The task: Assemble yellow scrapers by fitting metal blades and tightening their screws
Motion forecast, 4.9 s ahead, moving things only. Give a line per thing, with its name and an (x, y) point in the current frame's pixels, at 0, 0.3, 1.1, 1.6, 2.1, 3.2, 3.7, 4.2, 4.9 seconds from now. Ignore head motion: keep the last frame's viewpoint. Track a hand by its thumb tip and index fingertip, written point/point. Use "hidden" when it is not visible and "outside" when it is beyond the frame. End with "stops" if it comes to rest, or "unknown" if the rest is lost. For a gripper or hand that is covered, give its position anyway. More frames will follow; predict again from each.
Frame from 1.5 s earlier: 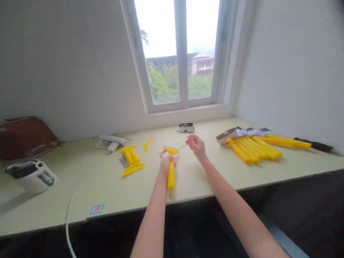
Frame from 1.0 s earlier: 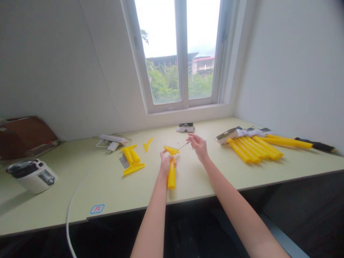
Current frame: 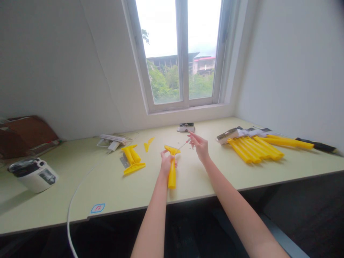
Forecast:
small clear-handled screwdriver: (188, 142) (187, 143) (186, 143) (186, 143) (186, 143) (202, 150) (203, 150) (203, 150) hidden
right hand: (192, 136)/(190, 133) (192, 137)/(190, 135) (189, 138)/(187, 136) (188, 139)/(189, 141) (187, 139)/(187, 140) (195, 149)/(194, 148) (190, 148)/(190, 148) (191, 146)/(191, 146) (179, 148)/(178, 150)

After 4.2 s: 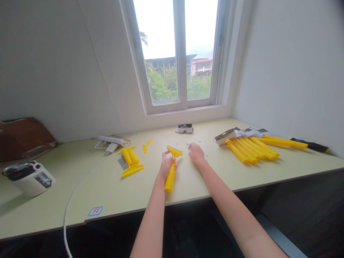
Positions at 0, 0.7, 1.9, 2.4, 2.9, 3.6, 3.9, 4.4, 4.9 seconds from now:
small clear-handled screwdriver: (202, 152) hidden (189, 142) (184, 144) stops
right hand: (190, 147)/(190, 148) (178, 150)/(177, 151) (195, 135)/(192, 136) (185, 141)/(188, 141) (184, 141)/(187, 141) (188, 140)/(186, 134) (189, 139)/(186, 136) (190, 138)/(185, 134) (189, 139)/(185, 139)

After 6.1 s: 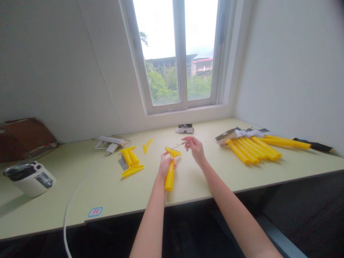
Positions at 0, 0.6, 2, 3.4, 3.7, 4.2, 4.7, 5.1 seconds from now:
right hand: (189, 138)/(184, 139) (190, 139)/(186, 134) (190, 140)/(186, 138) (187, 141)/(185, 140) (186, 141)/(189, 145) stops

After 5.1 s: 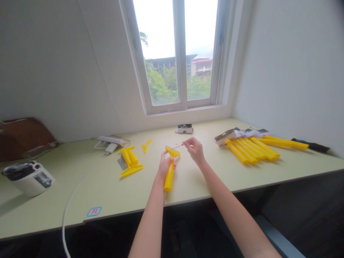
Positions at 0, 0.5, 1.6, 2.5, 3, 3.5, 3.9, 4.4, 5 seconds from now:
yellow scraper with fitted blade: (170, 169) (169, 169) (162, 159) (159, 153) (159, 152) (179, 159) (181, 156) (183, 158) (187, 162)
small clear-handled screwdriver: (182, 145) (182, 144) (180, 154) stops
black and white card sleeve: (185, 128) (185, 128) (185, 128) (177, 127) (175, 151) (173, 154) (172, 150) (165, 149) (170, 153)
left hand: (174, 159)/(169, 151) (174, 158)/(169, 152) (162, 151)/(161, 147) (156, 146)/(157, 143) (156, 147)/(157, 146) (169, 152)/(173, 149) (170, 159)/(173, 150) (159, 152)/(166, 148) (165, 154)/(170, 148)
right hand: (184, 142)/(186, 144) (184, 142)/(184, 143) (183, 148)/(182, 149) (184, 130)/(186, 127) (184, 149)/(179, 149) (181, 151)/(178, 150) (183, 151)/(180, 145) (191, 160)/(180, 147) (191, 171)/(178, 156)

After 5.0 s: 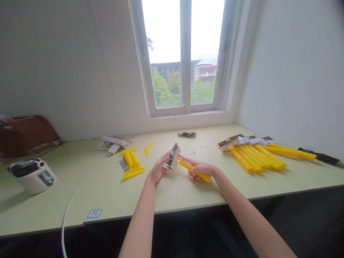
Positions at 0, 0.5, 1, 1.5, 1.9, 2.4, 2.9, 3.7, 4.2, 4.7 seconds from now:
yellow scraper with fitted blade: (189, 167) (189, 167) (192, 163) (236, 157) (243, 159) (238, 155) stops
black and white card sleeve: (173, 157) (172, 160) (183, 158) (223, 143) stops
black and white card sleeve: (187, 134) (187, 134) (187, 134) (187, 134) (187, 134) (187, 134) (187, 134) (182, 134) (164, 147) (164, 147)
left hand: (168, 157)/(173, 152) (169, 162)/(172, 153) (172, 158)/(174, 150) (172, 158)/(176, 154) (171, 159)/(175, 156) (171, 162)/(173, 158) (153, 160)/(157, 158) (156, 163)/(161, 161) (141, 156)/(145, 152) (136, 160)/(134, 161)
right hand: (194, 176)/(180, 160) (191, 172)/(181, 157) (190, 165)/(184, 154) (227, 147)/(227, 141) (231, 146)/(227, 142) (208, 148)/(205, 144) (187, 148)/(185, 148) (186, 134)/(184, 132) (175, 139)/(172, 140) (178, 149)/(172, 149)

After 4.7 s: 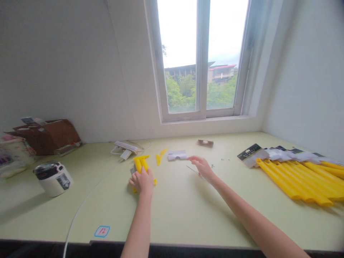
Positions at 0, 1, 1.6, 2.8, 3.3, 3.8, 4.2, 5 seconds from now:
yellow T-shaped scraper handle: (140, 172) (202, 177) (199, 180) (201, 184) (201, 185) (198, 186) (201, 186) (198, 194)
flat metal scraper blade: hidden (133, 178) (133, 178) (132, 179) (117, 187) (152, 179) (189, 171) (202, 169)
left hand: (147, 169)/(145, 170) (189, 189)/(199, 180) (190, 168)/(191, 166) (148, 168)/(145, 163) (132, 176)/(133, 174) unknown
right hand: (193, 161)/(186, 160) (199, 167)/(192, 156) (192, 173)/(185, 162) (193, 173)/(189, 169) (192, 175)/(189, 172) (192, 174)/(189, 174) (194, 171)/(191, 171) (204, 163)/(204, 165)

